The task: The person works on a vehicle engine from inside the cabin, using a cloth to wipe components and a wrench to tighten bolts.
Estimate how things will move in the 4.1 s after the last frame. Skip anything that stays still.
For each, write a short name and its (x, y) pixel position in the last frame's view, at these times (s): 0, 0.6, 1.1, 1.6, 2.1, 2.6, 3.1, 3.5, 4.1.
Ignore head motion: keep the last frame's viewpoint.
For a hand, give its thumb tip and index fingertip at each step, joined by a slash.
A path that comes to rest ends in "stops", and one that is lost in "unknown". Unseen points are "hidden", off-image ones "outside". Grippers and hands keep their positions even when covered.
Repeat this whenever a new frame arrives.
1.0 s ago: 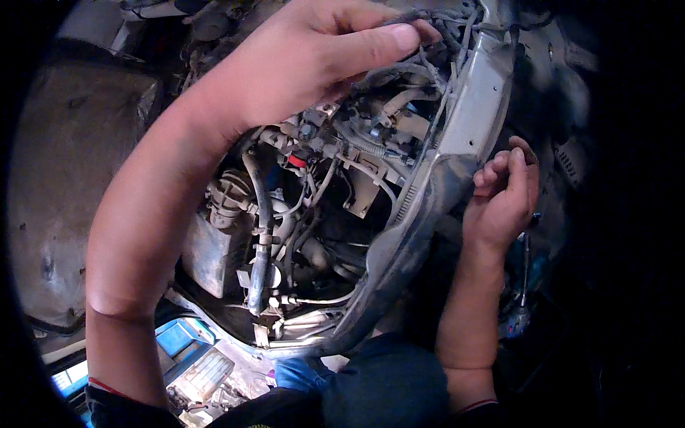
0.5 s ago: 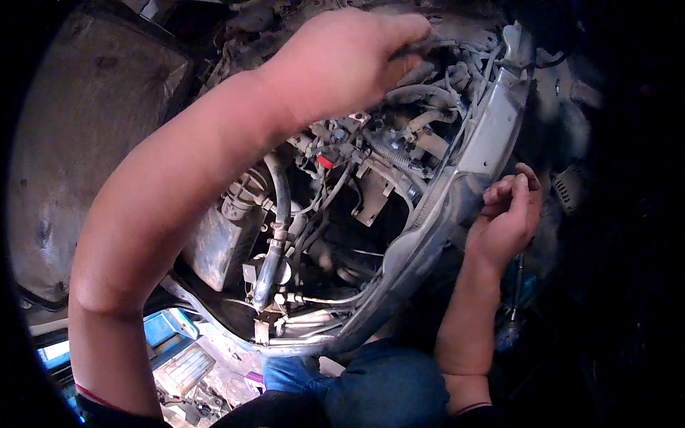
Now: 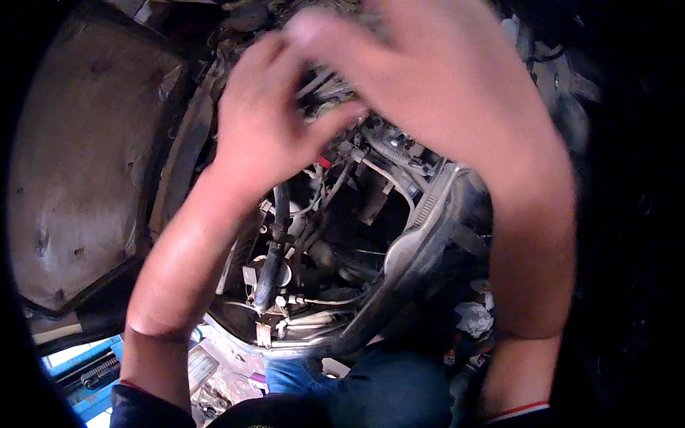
black rubber hose with yellow sleeve: (367, 60) (322, 81) (332, 89) (330, 89) (343, 85) (309, 165) (533, 240) hidden hidden
left hand: (347, 104)/(318, 38) (319, 58)/(343, 59) (349, 55)/(362, 52) (361, 61)/(371, 58) (369, 53)/(380, 49) (226, 141)/(280, 71) (242, 204)/(231, 180) (248, 201)/(235, 177) (253, 205)/(238, 179)
right hand: (352, 38)/(362, 22) (330, 98)/(331, 105) (323, 96)/(332, 88) (308, 84)/(331, 73) (313, 78)/(326, 61) (252, 216)/(289, 163) (510, 247)/(520, 251) (502, 263)/(515, 248) (402, 142)/(413, 121)

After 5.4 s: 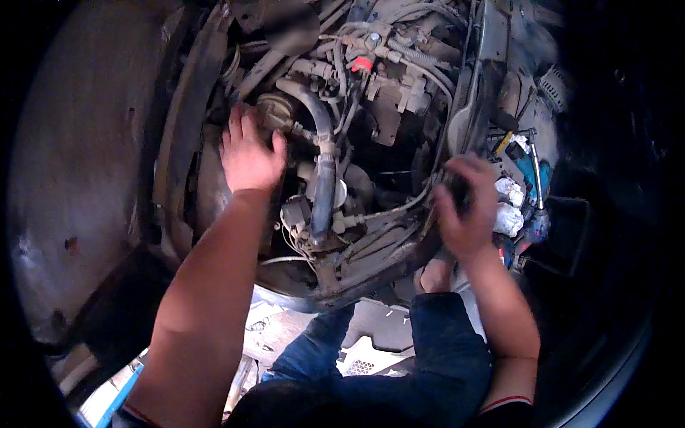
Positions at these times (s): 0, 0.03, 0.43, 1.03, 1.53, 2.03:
left hand: (275, 131)/(248, 108) (274, 131)/(247, 108) (275, 127)/(251, 103) (254, 143)/(230, 124) (262, 150)/(241, 135) (253, 152)/(237, 138)
right hand: (439, 183)/(448, 162) (427, 193)/(435, 173) (401, 199)/(403, 183) (395, 201)/(395, 189) (402, 210)/(397, 197) (392, 212)/(394, 200)

